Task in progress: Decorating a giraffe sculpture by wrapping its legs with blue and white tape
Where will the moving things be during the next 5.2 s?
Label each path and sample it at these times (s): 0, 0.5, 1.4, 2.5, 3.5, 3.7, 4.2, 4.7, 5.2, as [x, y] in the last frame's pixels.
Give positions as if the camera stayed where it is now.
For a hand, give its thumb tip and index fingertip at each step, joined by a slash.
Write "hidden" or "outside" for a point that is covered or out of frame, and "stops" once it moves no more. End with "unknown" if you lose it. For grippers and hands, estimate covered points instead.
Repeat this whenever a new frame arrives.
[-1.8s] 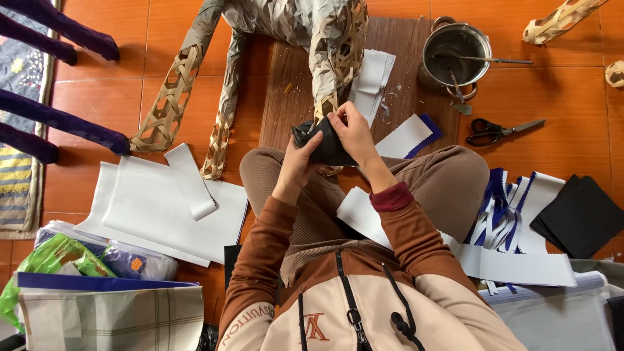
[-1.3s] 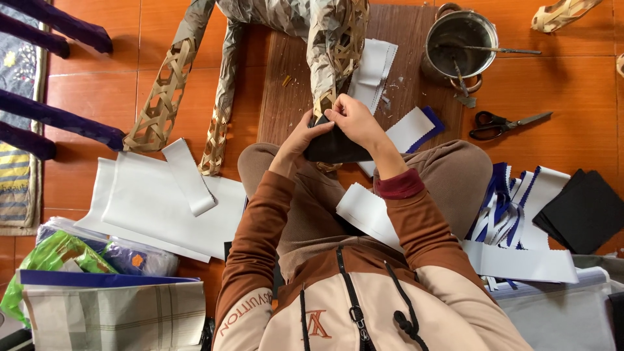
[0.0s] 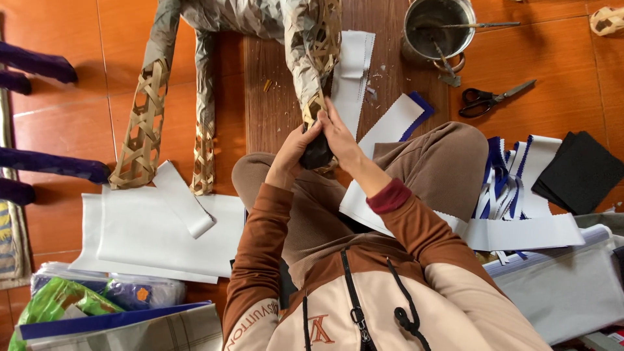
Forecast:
woven bamboo giraffe sculpture: [253, 21] [254, 22] outside outside outside outside [251, 10] [255, 19] [258, 21]
black paper square: [316, 152] [315, 153] [305, 151] [300, 152] [315, 148] [317, 147] [314, 162] [319, 164] [323, 165]
long blue and white tape strip: hidden hidden [379, 220] [431, 42] [408, 46] [387, 92] [316, 137] [311, 137] [330, 139]
left hand: [324, 121]/[323, 122] [308, 121]/[326, 121] [305, 127]/[314, 129] [298, 130]/[305, 127] [316, 124]/[319, 114] [319, 122]/[318, 112] [271, 120]/[286, 116] [282, 160]/[303, 148] [311, 144]/[299, 142]
right hand: [319, 106]/[325, 95] [300, 107]/[314, 69] [373, 219]/[358, 194] [426, 1]/[429, 2] [399, 26]/[400, 10] [371, 94]/[377, 82] [315, 147]/[310, 121] [302, 154]/[295, 127] [339, 167]/[335, 188]

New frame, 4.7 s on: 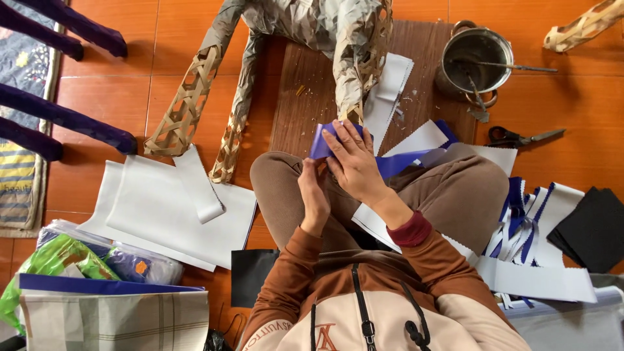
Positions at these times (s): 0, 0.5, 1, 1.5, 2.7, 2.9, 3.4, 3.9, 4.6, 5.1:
woven bamboo giraffe sculpture: [302, 24] [304, 26] [311, 29] [315, 31] [302, 19] [297, 14] [292, 14] [299, 15] [299, 2] [297, 8]
black paper square: [339, 169] [343, 171] [347, 168] [347, 168] [343, 167] [343, 164] [343, 157] [338, 160] [340, 161] [345, 166]
long blue and white tape strip: [336, 142] [352, 147] [359, 143] [365, 145] [353, 140] [350, 138] [334, 131] [329, 135] [331, 138] [352, 140]
left hand: [305, 160]/[327, 152] [334, 149]/[322, 145] [325, 148]/[320, 152] [333, 146]/[323, 124] [361, 149]/[339, 134] [361, 147]/[339, 133] [350, 133]/[341, 135] [336, 134]/[334, 143] [335, 133]/[337, 144] [351, 141]/[345, 140]
right hand: [325, 157]/[323, 131] [358, 175]/[350, 195] [371, 147]/[378, 155] [369, 152]/[369, 156] [381, 121]/[370, 138] [339, 76]/[361, 74] [326, 75]/[348, 79] [328, 76]/[351, 82] [326, 78]/[355, 80] [364, 108]/[356, 106]

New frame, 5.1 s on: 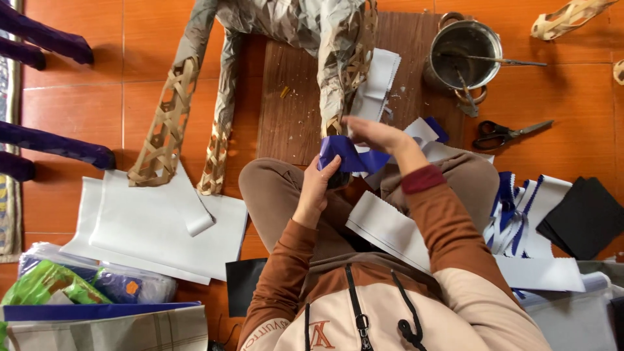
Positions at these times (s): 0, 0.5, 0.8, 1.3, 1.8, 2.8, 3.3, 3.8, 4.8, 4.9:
woven bamboo giraffe sculpture: [278, 23] [279, 35] [286, 43] [287, 44] [279, 40] [277, 24] [274, 28] [272, 32] [279, 25] [277, 23]
black paper square: [338, 180] [339, 182] [341, 183] [344, 184] [330, 193] stops
long blue and white tape strip: [343, 154] [347, 150] [364, 147] [342, 152] [334, 161] [372, 134] [359, 144] [338, 151] [371, 124] [355, 126]
left hand: [343, 156]/[335, 153] [347, 157]/[338, 154] [323, 149]/[342, 146] [326, 159]/[322, 141] [298, 115]/[291, 94] [355, 152]/[324, 130] [352, 156]/[328, 128] [352, 167]/[316, 135] [362, 134]/[343, 98] [354, 142]/[321, 112]
right hand: [353, 120]/[344, 116] [346, 166]/[349, 144] [334, 145]/[356, 124] [328, 152]/[335, 144] [321, 166]/[348, 129] [421, 123]/[419, 134] [326, 134]/[331, 125] [331, 134]/[333, 133] [359, 131]/[355, 143] [354, 131]/[352, 138]

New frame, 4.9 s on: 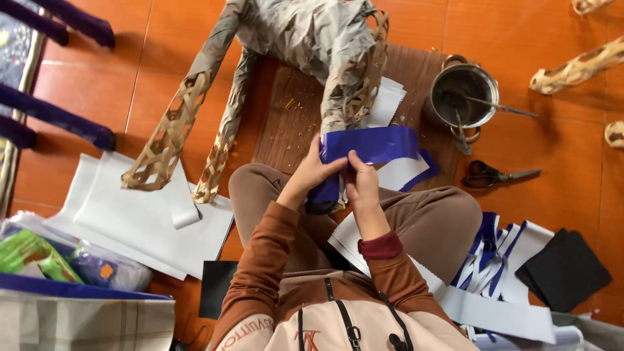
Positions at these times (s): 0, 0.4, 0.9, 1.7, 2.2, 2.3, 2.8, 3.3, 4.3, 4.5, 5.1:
woven bamboo giraffe sculpture: [297, 39] [296, 30] [296, 30] [297, 26] [296, 23] [291, 22] [287, 41] [278, 41] [256, 54] [255, 52] [255, 42]
long blue and white tape strip: [356, 146] [356, 135] [371, 137] [419, 135] [388, 153] [368, 162] [314, 183] [292, 189] [218, 239] [221, 241] [245, 204]
thin glue brush: [460, 128] [460, 128] [460, 128] [458, 112] [435, 115] [430, 125] [359, 137] [360, 131] [492, 116] stops
left hand: [353, 161]/[325, 128] [351, 160]/[321, 127] [352, 172]/[313, 128] [339, 119]/[329, 85] [331, 116]/[338, 93] [326, 125]/[332, 96] [324, 133]/[320, 102] [322, 138]/[315, 102] [329, 121]/[335, 98] [332, 118]/[340, 102] [331, 140]/[321, 116]
right hand: [354, 151]/[351, 158] [350, 139]/[341, 136] [340, 100]/[326, 129] [463, 131]/[467, 130] [429, 145]/[435, 134] [428, 139]/[428, 132] [383, 162]/[375, 152] [382, 154]/[375, 142] [339, 138]/[337, 135] [333, 126]/[337, 125] [354, 118]/[354, 122]

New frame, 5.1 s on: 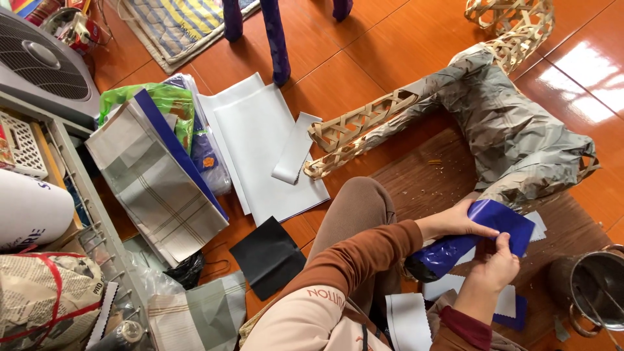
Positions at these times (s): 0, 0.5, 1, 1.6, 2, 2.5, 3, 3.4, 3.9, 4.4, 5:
woven bamboo giraffe sculpture: [495, 119] [502, 121] [540, 135] [559, 138] [552, 141] [549, 137] [556, 130] [556, 128] [552, 124] [536, 128] [587, 154]
black paper square: [417, 270] [417, 270] [417, 270] [417, 270] [461, 285] [494, 289] [566, 309] [566, 309] [566, 309] [566, 309] [572, 318]
long blue and white tape strip: [473, 232] [480, 231] [558, 280] outside [618, 280] [593, 270] [610, 272] stops
metal glue pot: [595, 291] [595, 291] [595, 291] [595, 291] [595, 291] [595, 291] [595, 291] [604, 283] outside outside outside
left hand: [493, 234]/[482, 207] [491, 234]/[480, 196] [499, 250]/[491, 210] [489, 273]/[482, 247] [467, 263]/[472, 262] [467, 256]/[467, 262] [433, 225]/[442, 232] [422, 256]/[426, 263] [432, 252]/[432, 250] [298, 135]/[304, 125] [413, 154]/[406, 142]
right hand: [509, 234]/[503, 236] [508, 246]/[517, 252] [504, 205]/[502, 213] [537, 198]/[515, 198] [510, 202]/[560, 218] [506, 199]/[556, 215] [586, 287]/[564, 286] [598, 318]/[582, 311] outside/[579, 340] [555, 279]/[538, 260] [576, 274]/[575, 265]

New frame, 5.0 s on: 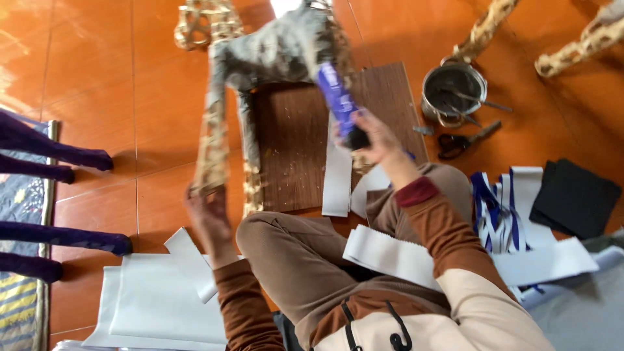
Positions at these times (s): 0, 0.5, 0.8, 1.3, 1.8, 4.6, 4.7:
woven bamboo giraffe sculpture: [273, 57] [274, 53] [277, 62] [292, 50] [278, 44] stops
black paper square: [358, 139] [384, 132] [381, 144] [412, 148] [376, 125] stops
long blue and white tape strip: [337, 98] [359, 96] [358, 104] [386, 104] [357, 89] stops
left hand: [200, 186]/[190, 185] [207, 169]/[210, 168] [238, 169]/[242, 155] [259, 182]/[256, 160] [281, 202]/[289, 196] [295, 207]/[296, 201] [300, 206]/[302, 201]
right hand: [348, 111]/[345, 106] [401, 101]/[389, 109] [370, 111]/[363, 109] [409, 109]/[395, 107] [475, 169]/[479, 168] unknown

